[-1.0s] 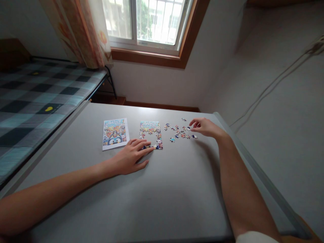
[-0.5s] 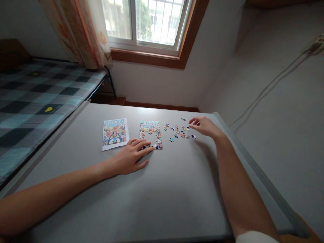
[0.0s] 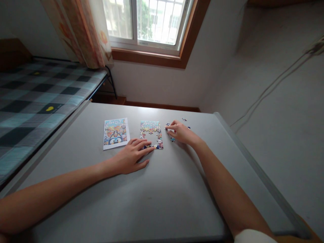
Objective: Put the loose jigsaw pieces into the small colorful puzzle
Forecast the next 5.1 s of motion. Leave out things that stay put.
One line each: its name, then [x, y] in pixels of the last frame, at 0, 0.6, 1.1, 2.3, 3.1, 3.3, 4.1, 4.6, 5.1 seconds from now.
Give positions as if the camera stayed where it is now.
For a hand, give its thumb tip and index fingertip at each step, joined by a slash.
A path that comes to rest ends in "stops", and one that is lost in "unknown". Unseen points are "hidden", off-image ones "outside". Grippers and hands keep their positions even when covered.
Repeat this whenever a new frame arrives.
small colorful jigsaw piece: [167, 129] [165, 132] [166, 131] [157, 127] [154, 130] [154, 131] [153, 131] [158, 129] [156, 131]
right hand: [168, 132]/[164, 129] [164, 133]/[168, 133] [169, 132]/[168, 130] [160, 126]/[158, 127] [158, 131]/[155, 133] [158, 131]/[155, 132] [155, 132]/[156, 132] [161, 129]/[157, 128] [160, 133]/[155, 133]

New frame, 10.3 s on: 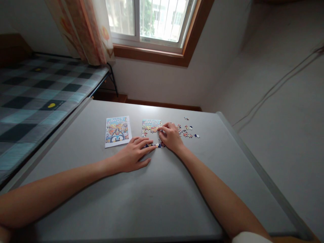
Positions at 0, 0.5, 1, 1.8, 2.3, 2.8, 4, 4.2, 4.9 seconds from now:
partly assembled colorful puzzle: [153, 134] [153, 134] [153, 134] [153, 134] [153, 134] [153, 134] [153, 134] [152, 134] [146, 138]
right hand: [161, 132]/[157, 131] [161, 132]/[157, 131] [159, 133]/[155, 132] [161, 133]/[157, 134] [164, 131]/[157, 131] [168, 130]/[161, 126] [166, 130]/[161, 129] [165, 130]/[161, 131] [162, 134]/[156, 136]

